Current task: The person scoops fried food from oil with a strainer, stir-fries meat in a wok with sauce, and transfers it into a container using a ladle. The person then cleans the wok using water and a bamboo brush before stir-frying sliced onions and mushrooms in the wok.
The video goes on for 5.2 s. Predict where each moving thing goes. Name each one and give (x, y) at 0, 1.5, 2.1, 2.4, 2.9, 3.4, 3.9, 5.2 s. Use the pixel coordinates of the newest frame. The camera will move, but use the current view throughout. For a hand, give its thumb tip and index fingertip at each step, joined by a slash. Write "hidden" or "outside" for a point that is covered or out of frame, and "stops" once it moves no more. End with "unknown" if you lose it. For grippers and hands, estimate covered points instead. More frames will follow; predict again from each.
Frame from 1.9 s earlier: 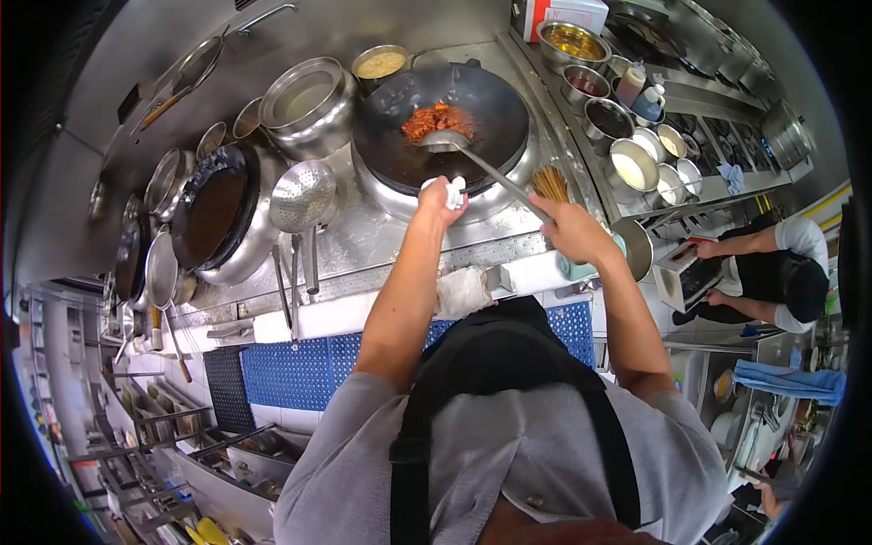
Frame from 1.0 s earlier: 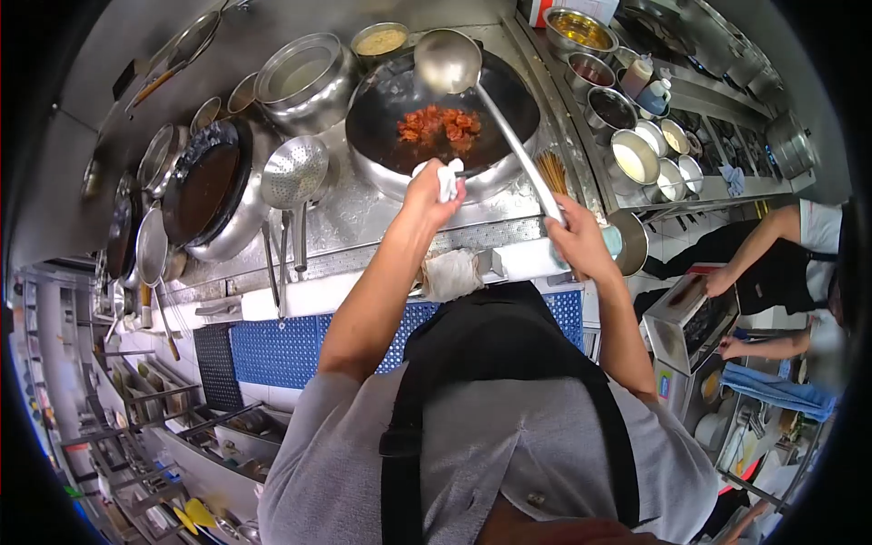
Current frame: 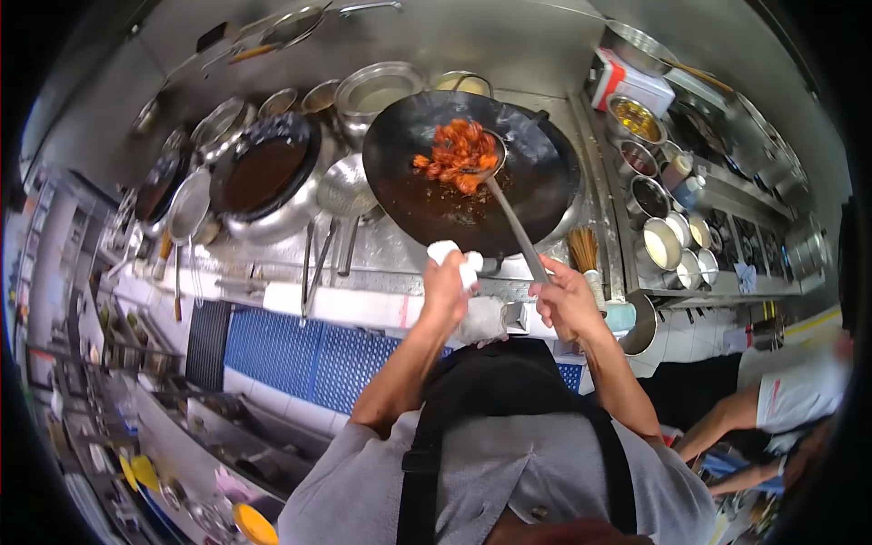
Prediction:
black wok: (471, 173) outside outside outside outside outside (412, 527) (417, 498)
long steel ladle: (510, 218) outside outside outside outside outside (402, 522) (474, 505)
small white cloth: (455, 260) (446, 540) outside (454, 541) (457, 540) (469, 533) (481, 519) (483, 504)
left hand: (461, 257)/(462, 256) (442, 541)/(433, 537) outside/(439, 543) (452, 544)/(440, 538) (457, 542)/(444, 535) (463, 535)/(456, 530) (474, 522)/(470, 518) (479, 506)/(471, 509)
right hand: (536, 289)/(535, 256) outside outside outside outside outside (480, 477)/(433, 480) (536, 472)/(505, 471)

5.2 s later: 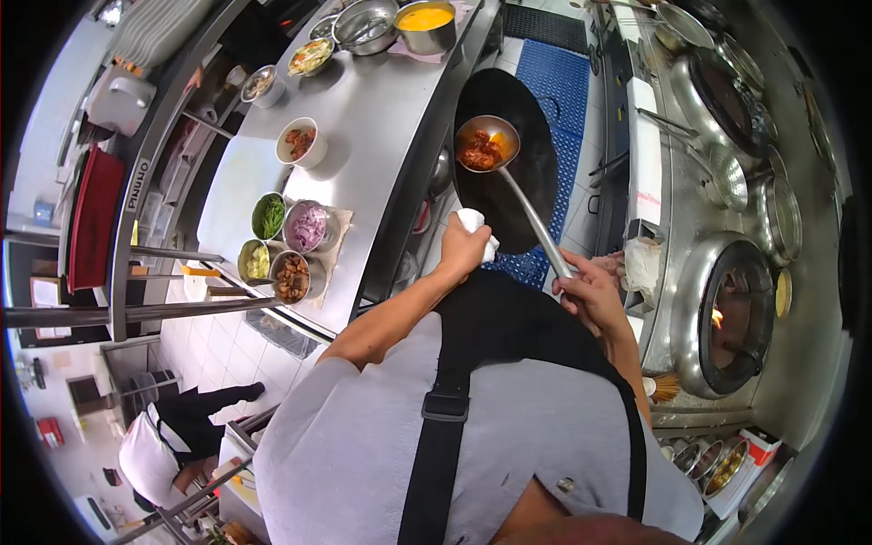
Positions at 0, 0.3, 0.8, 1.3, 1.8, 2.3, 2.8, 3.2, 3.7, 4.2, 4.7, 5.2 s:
black wok: (507, 161) (500, 182) (484, 162) (459, 159) (419, 146) (471, 111) (699, 169) (735, 307) (741, 311) (732, 316) stops
long steel ladle: (525, 207) (473, 181) (310, 147) (299, 149) (302, 149) (379, 49) (710, 285) (755, 353) (776, 319) (794, 282) (803, 274) (790, 226)
small white cloth: (477, 232) (465, 233) (437, 242) (415, 245) (387, 239) (430, 202) (642, 207) (703, 295) (712, 300) (685, 225) (655, 202) (650, 195)
left hand: (479, 226)/(470, 218) (465, 226)/(466, 227) (431, 237)/(435, 238) (407, 242)/(413, 238) (377, 238)/(379, 235) (423, 192)/(429, 189) (655, 213)/(656, 214) (717, 300)/(712, 303) (724, 302)/(721, 304) (712, 219)/(705, 217) (671, 197)/(671, 186) (696, 140)/(691, 150)
right hand: (562, 279)/(556, 249) (544, 256)/(532, 222) (359, 185)/(354, 153) (367, 186)/(345, 156) (373, 187)/(351, 158) (456, 195)/(462, 140) (636, 327)/(626, 333) (699, 375)/(687, 374) (742, 329)/(738, 327) (783, 303)/(784, 305) (793, 292)/(794, 296) (786, 240)/(784, 240)

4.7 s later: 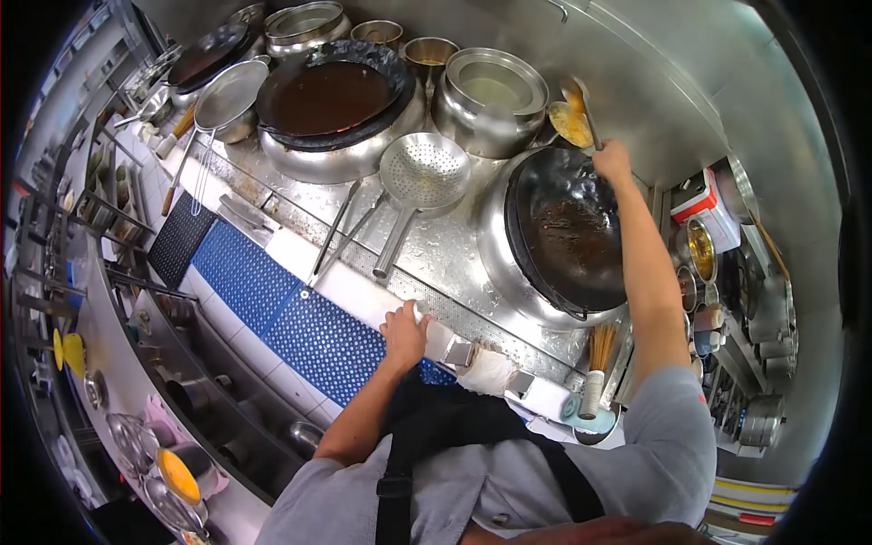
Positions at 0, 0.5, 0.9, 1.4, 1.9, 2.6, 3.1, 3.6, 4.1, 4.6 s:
long steel ladle: (587, 117) (535, 127) (618, 158) (643, 244) (608, 142) (583, 148) (608, 287) (610, 295) (582, 283) (581, 283)
perforated steel strainer: (424, 173) (424, 173) (483, 134) (575, 214) (472, 139) (446, 168) stops
bamboo wok brush: (597, 368) (597, 368) (597, 368) (597, 368) (597, 368) (597, 368) (597, 368) (645, 347) (608, 236) (611, 222)
left hand: (428, 318)/(414, 304) (371, 244)/(380, 256) (456, 230)/(451, 231) (560, 284)/(556, 285) (464, 240)/(461, 235) (413, 225)/(400, 213) (591, 339)/(594, 348) (597, 330)/(592, 315) (539, 320)/(535, 301) (549, 319)/(542, 306)
right hand: (600, 151)/(602, 146) (548, 149)/(546, 150) (644, 209)/(636, 204) (634, 322)/(644, 296) (610, 200)/(615, 179) (599, 182)/(596, 182) (601, 332)/(596, 317) (630, 391)/(645, 375) (635, 268)/(631, 257) (632, 259)/(628, 248)

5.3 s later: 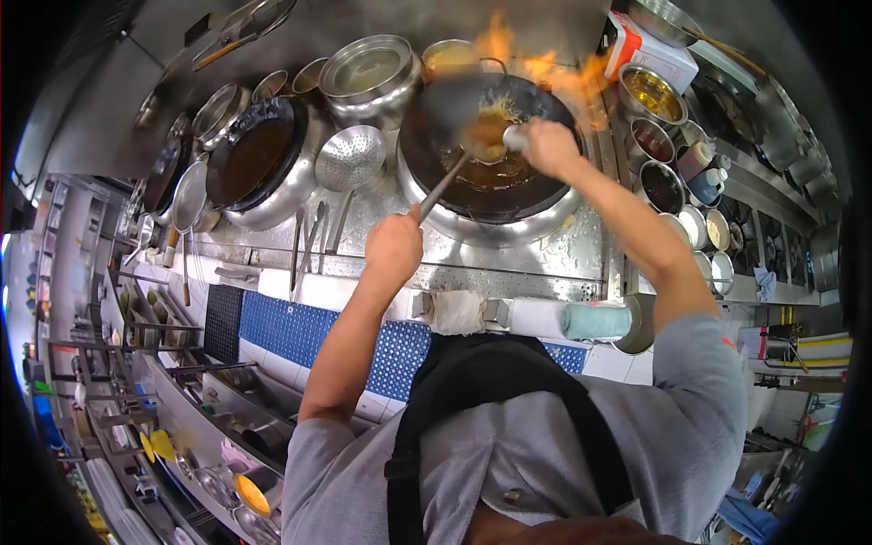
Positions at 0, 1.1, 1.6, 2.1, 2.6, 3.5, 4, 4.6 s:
long steel ladle: (450, 177) (438, 186) (437, 197) (428, 204) (415, 189) (426, 211) (454, 194) (439, 209)
bamboo wok brush: (500, 135) (495, 137) (493, 142) (506, 72) (489, 108) (602, 145) (610, 223) (545, 281)
left hand: (417, 231)/(414, 209) (420, 238)/(423, 239) (414, 236)/(424, 248) (376, 289)/(368, 285) (404, 283)/(401, 281) (443, 306)/(445, 296) (437, 301)/(438, 291) (392, 315)/(395, 302)
right hand: (528, 151)/(521, 134) (525, 153)/(523, 137) (525, 154)/(520, 135) (557, 100)/(556, 77) (551, 135)/(543, 105) (610, 146)/(613, 142) (620, 238)/(625, 226) (561, 281)/(566, 279)

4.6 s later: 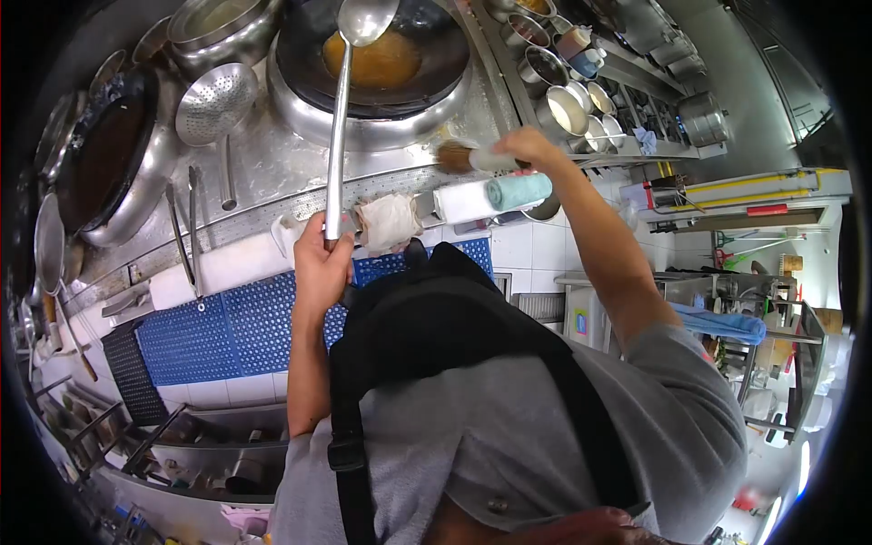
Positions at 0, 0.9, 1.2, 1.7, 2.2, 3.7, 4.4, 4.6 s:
black wok: (372, 52) (372, 52) (372, 52) (372, 52) (372, 52) (375, 48) (395, 55) (401, 52)
long steel ladle: (341, 116) (513, 98) (519, 111) (514, 129) (531, 143) (531, 143) (531, 143) (522, 153)
bamboo wok brush: (473, 158) (594, 109) (599, 105) (451, 42) (413, 38) (382, 38) (512, 151) (512, 151)
left hand: (350, 230)/(346, 215) (501, 172)/(494, 162) (525, 176)/(514, 156) (543, 188)/(533, 168) (375, 233)/(367, 220) (433, 106)/(420, 113) (454, 123)/(436, 132) (463, 129)/(443, 141)
right hand: (494, 150)/(496, 149) (605, 172)/(622, 146) (600, 160)/(599, 144) (493, 56)/(484, 37) (439, 34)/(433, 27) (419, 46)/(412, 28) (539, 185)/(545, 165) (543, 213)/(547, 196)

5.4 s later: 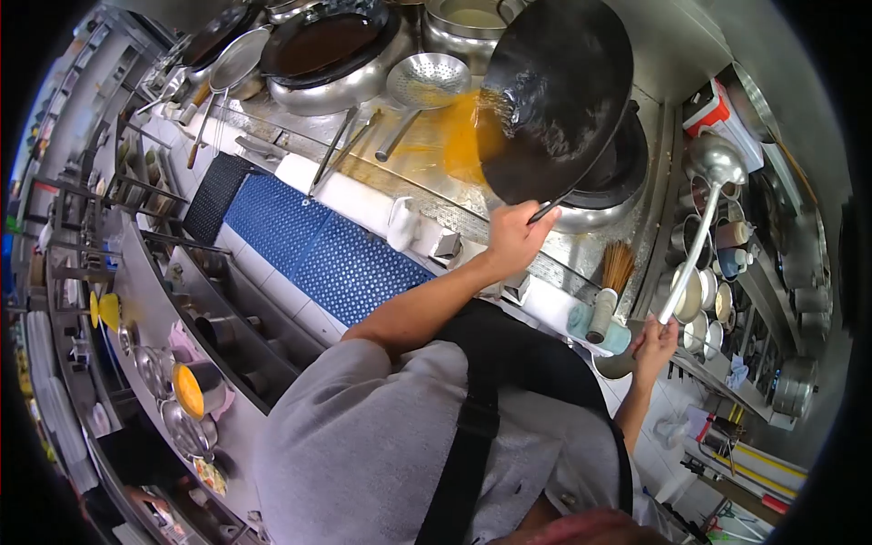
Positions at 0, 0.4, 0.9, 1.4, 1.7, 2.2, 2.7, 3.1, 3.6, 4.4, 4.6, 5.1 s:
black wok: (556, 101) (550, 92) (568, 128) stops
long steel ladle: (696, 238) (731, 135) (535, 16) (515, 26) (588, 73) (597, 36) outside (500, 20) (598, 111) outside outside (671, 245)
left hand: (556, 214)/(533, 230) (590, 185)/(564, 199) (568, 205)/(555, 204) (574, 199)/(563, 196) (572, 200)/(560, 204) (570, 196)/(567, 194) (351, 376)/(350, 382) (356, 353)/(362, 355) (381, 355)/(377, 351) (370, 365)/(366, 363) (381, 365)/(378, 366) (354, 300)/(347, 298)
right hand: (653, 315)/(656, 318) (692, 217)/(694, 199) (542, 51)/(542, 51) (536, 39)/(531, 42) (609, 106)/(605, 111) (609, 96)/(612, 78) (544, 14)/(547, 9) (518, 30)/(520, 33) (614, 146)/(615, 147) outside (578, 30)/(574, 16) (639, 314)/(658, 294)

